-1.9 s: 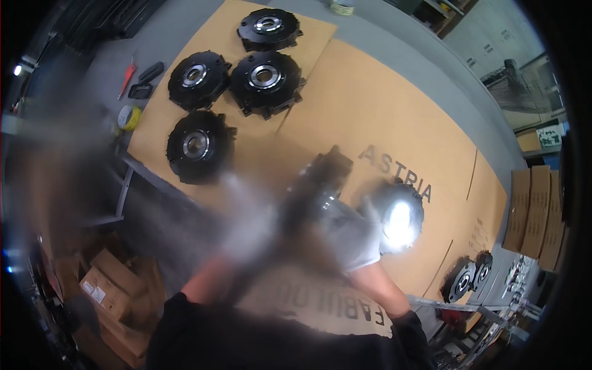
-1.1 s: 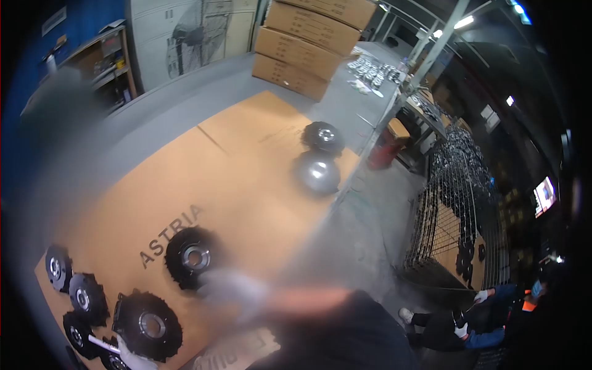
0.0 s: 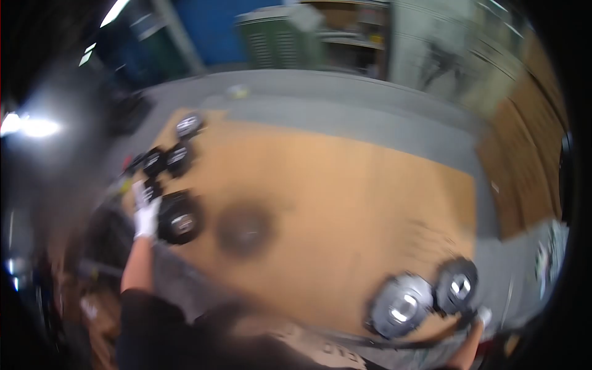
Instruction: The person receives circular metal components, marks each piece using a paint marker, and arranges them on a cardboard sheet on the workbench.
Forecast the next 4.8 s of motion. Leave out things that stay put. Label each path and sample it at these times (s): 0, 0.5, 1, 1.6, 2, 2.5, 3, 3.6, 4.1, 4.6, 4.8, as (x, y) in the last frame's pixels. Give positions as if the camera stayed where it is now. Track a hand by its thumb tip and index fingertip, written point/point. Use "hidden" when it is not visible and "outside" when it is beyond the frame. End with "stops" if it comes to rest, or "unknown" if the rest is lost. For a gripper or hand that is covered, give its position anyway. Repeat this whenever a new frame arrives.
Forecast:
black circular metal housing: (179, 218) (170, 213) (167, 211) (170, 210) (169, 215) (174, 218) (176, 213) (171, 206) (168, 208) (170, 214) (169, 214)
slim metal hand file: hidden hidden hidden (166, 216) (170, 214) (168, 226) (166, 219) (168, 215) (169, 212) (171, 229) (171, 227)
left hand: (157, 197)/(138, 182) (160, 203)/(156, 214) (156, 205)/(157, 213) (159, 208)/(159, 215) (158, 213)/(159, 218) (161, 218)/(160, 222) (160, 215)/(159, 220) (159, 212)/(164, 204) (156, 209)/(162, 204) (158, 219)/(164, 213) (158, 221)/(164, 213)
right hand: (484, 304)/(483, 304) (188, 254)/(189, 233) (160, 235)/(165, 223) (164, 233)/(165, 220) (162, 238)/(170, 228) (164, 248)/(169, 234) (166, 240)/(165, 225) (168, 235)/(170, 223) (169, 227)/(171, 211) (168, 245)/(173, 232) (168, 246)/(173, 228)

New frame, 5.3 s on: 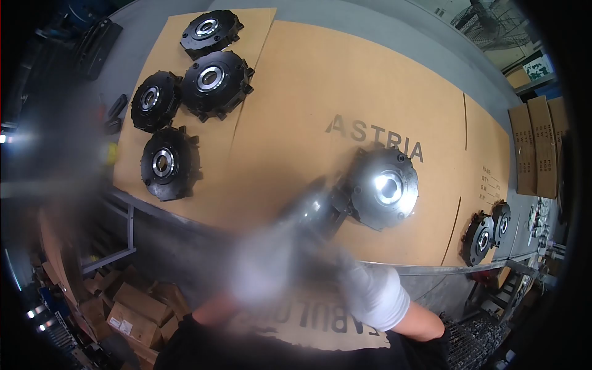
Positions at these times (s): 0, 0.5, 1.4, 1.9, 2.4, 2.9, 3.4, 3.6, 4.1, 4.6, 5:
black circular metal housing: (310, 217) (305, 211) (304, 219) (306, 219) (306, 221) (306, 218) (297, 227) (294, 228) (295, 228) (291, 230) (296, 228)
left hand: (282, 243)/(291, 224) (267, 242)/(270, 222) (264, 241)/(264, 221) (270, 241)/(273, 221) (275, 243)/(281, 224) (274, 242)/(281, 223) (285, 246)/(293, 230) (287, 247)/(295, 231) (284, 245)/(291, 231) (286, 248)/(294, 232) (278, 244)/(286, 230)
right hand: (345, 280)/(340, 248) (328, 276)/(320, 247) (339, 273)/(326, 242) (338, 274)/(340, 254) (334, 258)/(344, 251) (329, 250)/(335, 246) (321, 241)/(324, 229) (319, 238)/(318, 226) (319, 241)/(313, 232) (315, 236)/(311, 227) (332, 248)/(337, 243)

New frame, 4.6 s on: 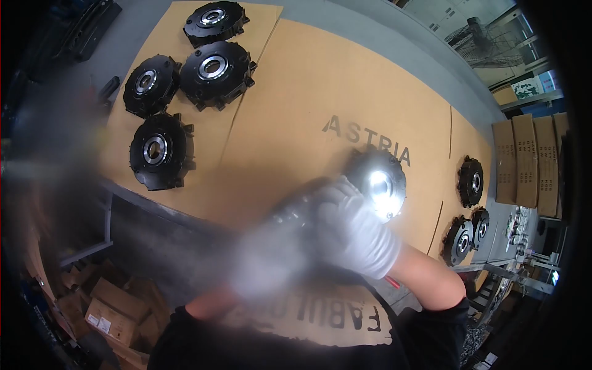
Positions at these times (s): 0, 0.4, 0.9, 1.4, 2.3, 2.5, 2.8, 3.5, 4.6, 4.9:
black circular metal housing: (300, 220) (304, 219) (302, 219) (303, 221) (302, 223) (301, 223) (295, 220) (283, 206) (297, 226) (295, 225)
slim metal hand file: hidden hidden hidden hidden hidden hidden (358, 248) (340, 247) hidden hidden
left hand: (294, 238)/(303, 223) (285, 235)/(294, 220) (268, 246)/(275, 230) (272, 246)/(278, 231) (270, 246)/(277, 233) (267, 245)/(269, 230) (263, 243)/(262, 229) (248, 230)/(238, 215) (269, 251)/(280, 237) (271, 252)/(279, 237)
right hand: (324, 226)/(319, 218) (343, 237)/(348, 231) (330, 255)/(329, 246) (320, 277)/(318, 264) (330, 284)/(319, 260) (338, 303)/(323, 279) (363, 262)/(362, 251) (345, 256)/(347, 249) (325, 277)/(328, 270) (320, 271)/(321, 264)

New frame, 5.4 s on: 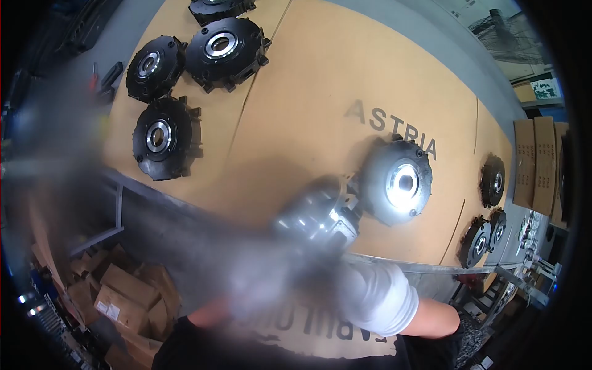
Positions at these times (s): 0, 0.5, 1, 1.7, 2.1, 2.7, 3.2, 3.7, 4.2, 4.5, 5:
black circular metal housing: (314, 227) (313, 227) (312, 228) (309, 227) (319, 230) (305, 219) (276, 251) (291, 237) (290, 282) (287, 270) (289, 260)
white paint marker: hidden hidden hidden hidden hidden hidden hidden (329, 158) (338, 215) (335, 213) (349, 203)
slim metal hand file: hidden hidden (322, 258) (310, 265) hidden hidden hidden hidden hidden hidden hidden
left hand: (284, 261)/(292, 244) (290, 264)/(293, 247) (292, 263)/(294, 247) (293, 264)/(293, 244) (288, 259)/(298, 248) (268, 238)/(270, 220) (276, 227)/(264, 189) (288, 280)/(279, 262) (293, 316)/(295, 257) (287, 264)/(282, 242) (250, 282)/(267, 260)
right hand: (345, 291)/(344, 278) (341, 297)/(336, 279) (350, 291)/(350, 276) (351, 288)/(346, 271) (335, 292)/(333, 277) (351, 240)/(353, 232) (247, 258)/(237, 223) (287, 169)/(284, 193) (299, 224)/(302, 224) (274, 237)/(279, 237) (337, 195)/(322, 194)

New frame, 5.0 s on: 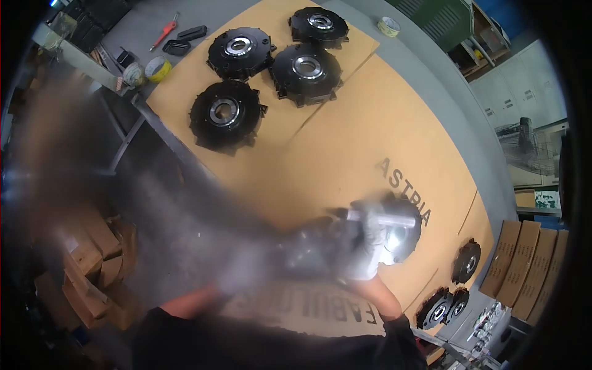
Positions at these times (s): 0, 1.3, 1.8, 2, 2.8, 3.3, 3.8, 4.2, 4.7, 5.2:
black circular metal housing: (314, 250) (300, 252) (320, 235) (319, 239) (303, 201) (312, 204) (318, 218) (321, 216) (326, 222) (333, 225)
white paint marker: (377, 218) (347, 313) (395, 243) (391, 269) (363, 253) (374, 262) (389, 264) (397, 266) (404, 267) (404, 267)
slim metal hand file: hidden hidden hidden hidden (349, 229) (349, 229) hidden hidden hidden (388, 271)
left hand: (271, 260)/(281, 251) (298, 274)/(277, 262) (320, 274)/(321, 227) (323, 273)/(322, 225) (306, 222)/(284, 188) (317, 227)/(296, 190) (310, 244)/(294, 203) (305, 244)/(294, 205) (319, 249)/(306, 205) (330, 252)/(319, 213)
right hand: (373, 210)/(361, 208) (314, 303)/(323, 292) (400, 221)/(380, 218) (375, 242)/(374, 239) (338, 252)/(358, 238) (367, 241)/(372, 234) (357, 261)/(361, 252) (402, 270)/(406, 266) (354, 258)/(357, 253) (370, 297)/(372, 292)

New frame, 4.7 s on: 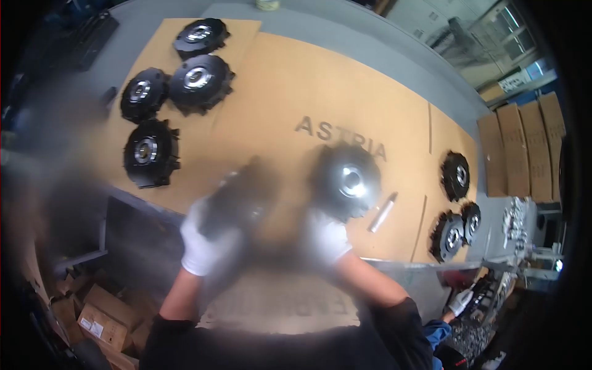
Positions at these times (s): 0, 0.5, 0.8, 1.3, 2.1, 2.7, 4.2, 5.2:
black circular metal housing: (239, 202) (240, 201) (260, 212) (266, 209) (275, 212) (273, 216) (269, 216) (247, 208)
slim metal hand file: hidden (341, 224) (284, 253) (290, 245) (326, 211) (309, 246) (293, 234) (319, 198)
left hand: (241, 230)/(216, 195) (246, 227)/(224, 196) (263, 245)/(249, 210) (271, 241)/(253, 206) (291, 254)/(279, 213) (282, 255)/(274, 233) (276, 251)/(264, 227) (256, 238)/(237, 208)
right hand: (315, 226)/(314, 219) (338, 258)/(337, 252) (311, 263)/(311, 253) (318, 258)/(316, 246) (341, 241)/(338, 240) (327, 267)/(323, 257) (315, 258)/(309, 246) (331, 229)/(324, 217)

